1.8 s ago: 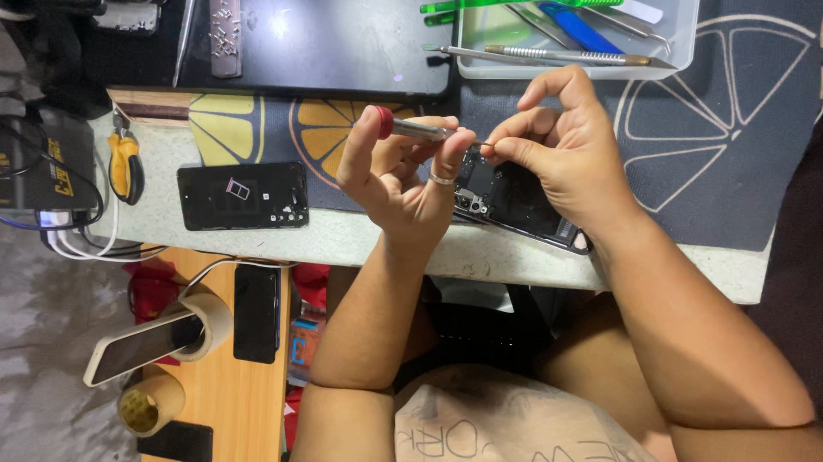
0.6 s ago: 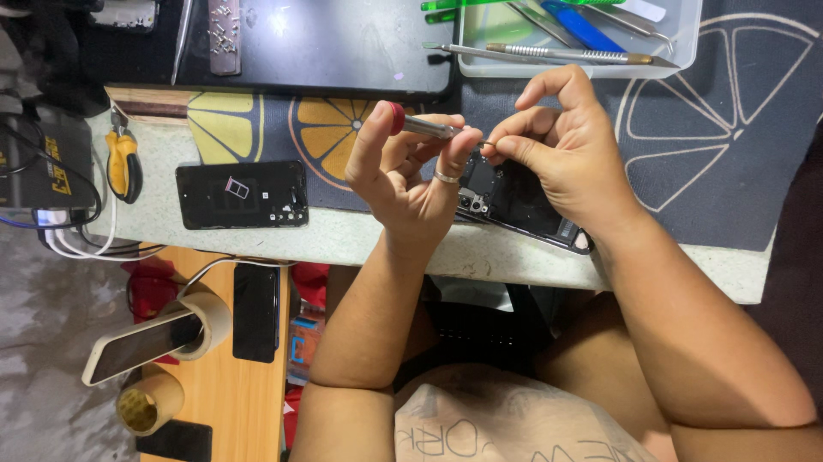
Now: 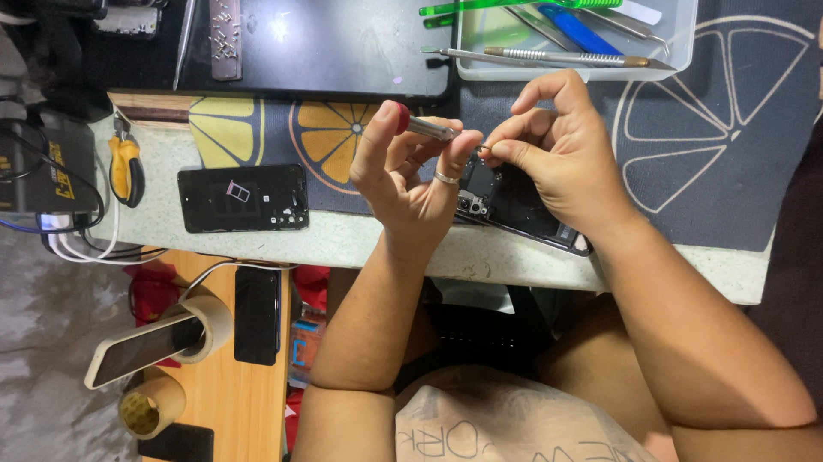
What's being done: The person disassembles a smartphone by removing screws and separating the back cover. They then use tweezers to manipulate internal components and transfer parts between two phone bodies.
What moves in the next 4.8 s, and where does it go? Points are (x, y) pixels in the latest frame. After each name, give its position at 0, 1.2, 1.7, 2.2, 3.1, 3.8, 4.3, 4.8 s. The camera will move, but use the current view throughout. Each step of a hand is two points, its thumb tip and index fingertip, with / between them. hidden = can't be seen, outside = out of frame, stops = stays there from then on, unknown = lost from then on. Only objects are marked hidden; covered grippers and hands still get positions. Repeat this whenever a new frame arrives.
red-capped precision screwdriver: (428, 127) (310, 116) (321, 120) (326, 119) (335, 128) (350, 132) (356, 130) (358, 127)
tiny screw: hidden hidden hidden (418, 175) (435, 136) stops
left hand: (472, 142)/(390, 117) (353, 116)/(251, 106) (355, 119)/(265, 98) (362, 118)/(283, 100) (367, 131)/(270, 115) (387, 145)/(296, 124) (391, 143)/(302, 120) (393, 137)/(305, 114)
right hand: (498, 142)/(523, 106) (424, 152)/(420, 141) (450, 161)/(446, 146) (424, 180)/(430, 177) (444, 131)/(450, 128) stops

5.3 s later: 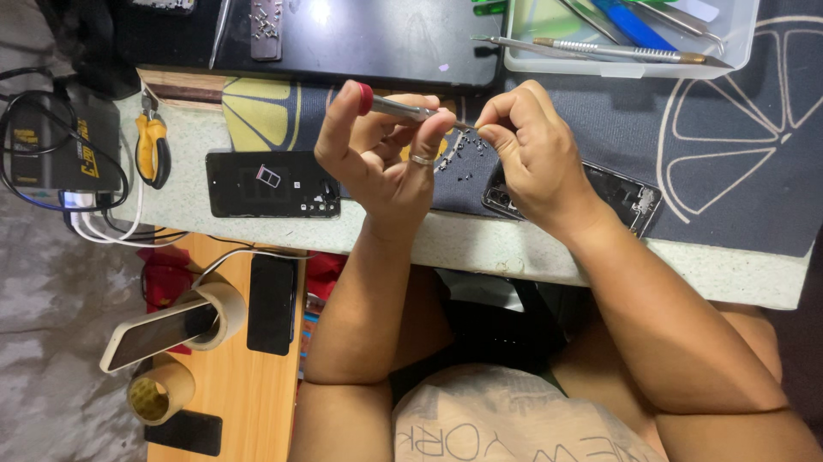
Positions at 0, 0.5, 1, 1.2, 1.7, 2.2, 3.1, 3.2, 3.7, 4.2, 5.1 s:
red-capped precision screwdriver: (405, 110) (407, 106) (407, 106) (426, 116) (534, 162) (548, 161) (573, 154) hidden hidden hidden hidden
tiny screw: (476, 127) (482, 124) (482, 124) (502, 128) hidden hidden hidden hidden hidden hidden hidden
left hand: (443, 119)/(353, 91) (437, 117)/(348, 84) (439, 112)/(353, 84) (462, 125)/(380, 103) (546, 168)/(529, 141) (554, 170)/(554, 148) (588, 182)/(588, 158) (581, 165)/(588, 146) (568, 172)/(594, 154) (560, 159)/(590, 146) (568, 168)/(598, 148)
right hand: (482, 126)/(488, 123) (488, 120)/(490, 115) (559, 182)/(578, 149) (563, 239)/(569, 161) (563, 233)/(571, 157) (563, 234)/(571, 158) (566, 232)/(564, 163) (560, 230)/(563, 165) (562, 214)/(563, 155) (561, 206)/(572, 157) (562, 208)/(576, 160)

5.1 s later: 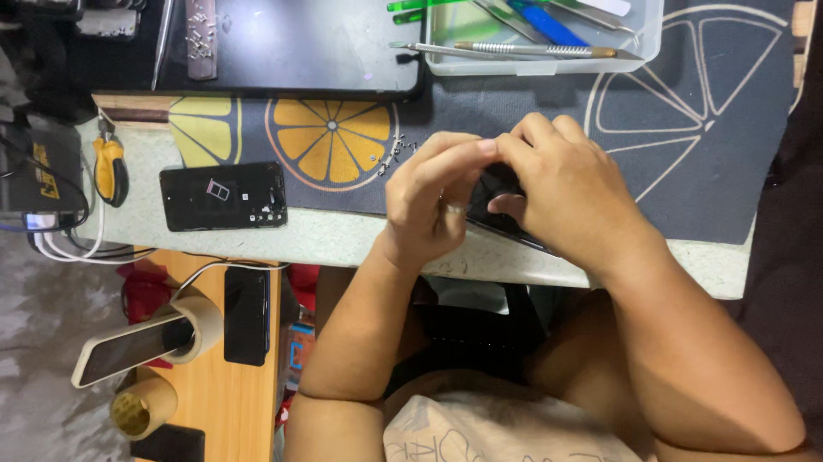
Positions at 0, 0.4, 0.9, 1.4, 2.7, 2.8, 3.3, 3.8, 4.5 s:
left hand: (471, 166)/(480, 145) (501, 187)/(491, 155) (487, 163)/(487, 148) (498, 168)/(490, 153) (496, 176)/(494, 161) (498, 176)/(493, 161) (477, 181)/(493, 159) (489, 172)/(477, 158) (401, 170)/(346, 139)
right hand: (496, 206)/(502, 157) (498, 207)/(499, 154) (494, 210)/(497, 155) (494, 208)/(494, 156) (496, 208)/(492, 158) (497, 209)/(490, 157) (497, 210)/(492, 156) (495, 211)/(495, 159) (508, 254)/(510, 154)

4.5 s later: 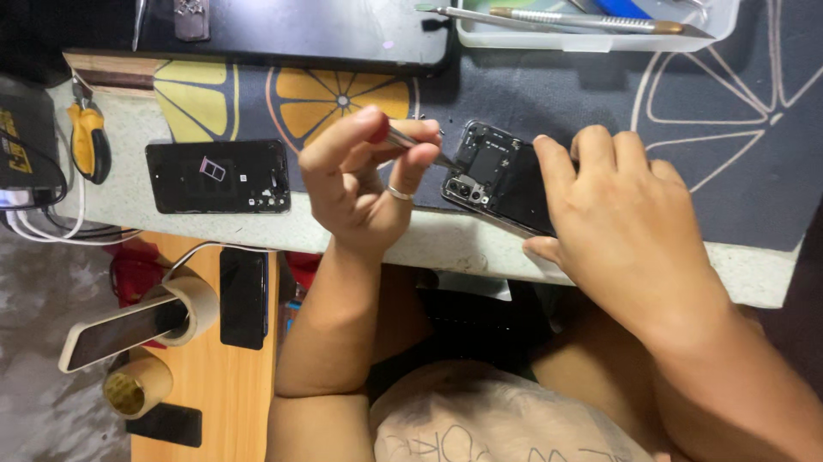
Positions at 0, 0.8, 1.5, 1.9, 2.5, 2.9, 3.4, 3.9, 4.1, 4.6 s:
red-capped precision screwdriver: (406, 140) (418, 144) (404, 150) (407, 152) (382, 163) (388, 162) (390, 160) (396, 156) stops
left hand: (425, 153)/(367, 116) (436, 149)/(386, 128) (428, 154)/(365, 136) (434, 158)/(381, 132) (408, 159)/(342, 149) (413, 157)/(360, 141) (414, 154)/(358, 143) (418, 148)/(367, 137) (420, 150)/(375, 136) (422, 149)/(378, 134)

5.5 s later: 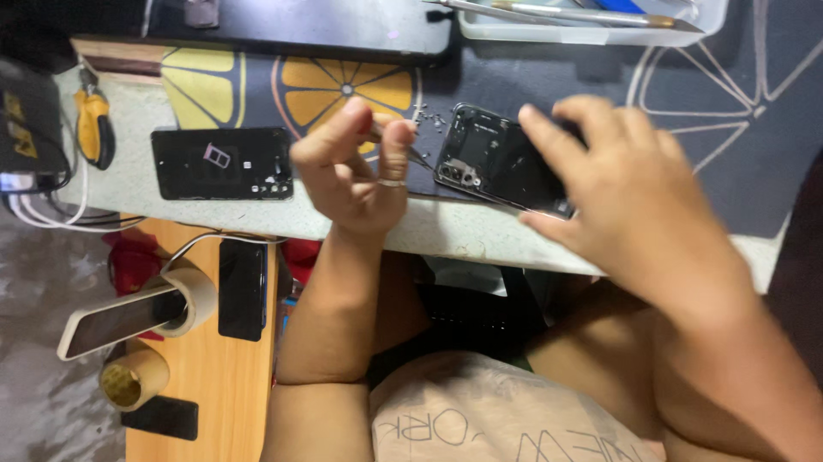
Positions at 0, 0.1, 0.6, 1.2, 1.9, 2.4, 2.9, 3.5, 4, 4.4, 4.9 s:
red-capped precision screwdriver: (383, 136) (376, 132) (368, 126) (330, 88) (400, 39) outside outside outside stops
opened smartphone body: (518, 166) (526, 167) (526, 167) (511, 174) (589, 70) (615, 45) (611, 40) (524, 87) (499, 114) (551, 81) (582, 90)
SIM card tray: (217, 155) (217, 155) (217, 155) (217, 155) (217, 155) (217, 155) (217, 155) (203, 158) (313, 85) outside (480, 31)
left hand: (395, 125)/(350, 114) (390, 122)/(345, 111) (388, 119)/(343, 105) (319, 89)/(262, 99) (378, 85)/(372, 70) outside outside (207, 169)/(176, 153) (234, 127)/(210, 136) outside (469, 49)/(459, 15)
right hand: (526, 214)/(528, 107) (565, 182)/(589, 86) (718, 84)/(725, 62) (498, 217)/(514, 136) (644, 83)/(564, 50) (715, 12)/(569, 24) (695, 14)/(575, 37) (538, 78)/(528, 46) (502, 108)/(507, 53) (517, 119)/outside (593, 68)/outside

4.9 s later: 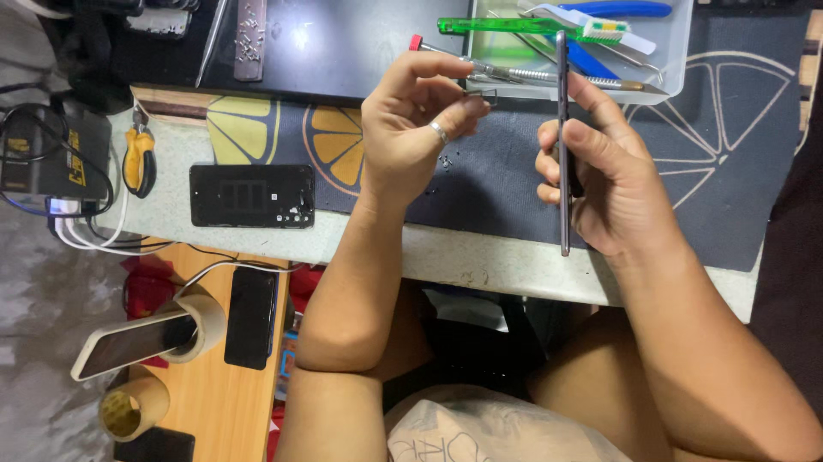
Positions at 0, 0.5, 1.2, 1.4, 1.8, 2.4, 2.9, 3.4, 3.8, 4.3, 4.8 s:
opened smartphone body: (563, 144) (563, 140) (573, 136) (577, 134) (588, 133) (547, 148) (539, 149) (538, 153) (553, 139) (577, 123) (566, 131)
SIM card tray: (480, 95) (501, 101) (501, 102) (500, 100) (492, 100) (485, 83) (485, 90) (486, 90) (479, 84) (492, 88) (502, 86)
left hand: (471, 107)/(463, 82) (486, 113)/(485, 89) (483, 111)/(485, 90) (482, 110)/(484, 92) (476, 106)/(478, 89) (466, 93)/(467, 74) (467, 100)/(465, 79) (466, 100)/(466, 77) (463, 93)/(461, 71) (473, 102)/(473, 72) (486, 112)/(479, 82)
right hand: (569, 125)/(560, 73) (572, 123)/(566, 69) (593, 118)/(560, 67) (594, 116)/(569, 59) (615, 112)/(576, 70) (585, 93)/(534, 102) (557, 107)/(502, 114) (553, 108)/(499, 117) (581, 97)/(552, 84) (587, 96)/(580, 79) (569, 98)/(563, 79)

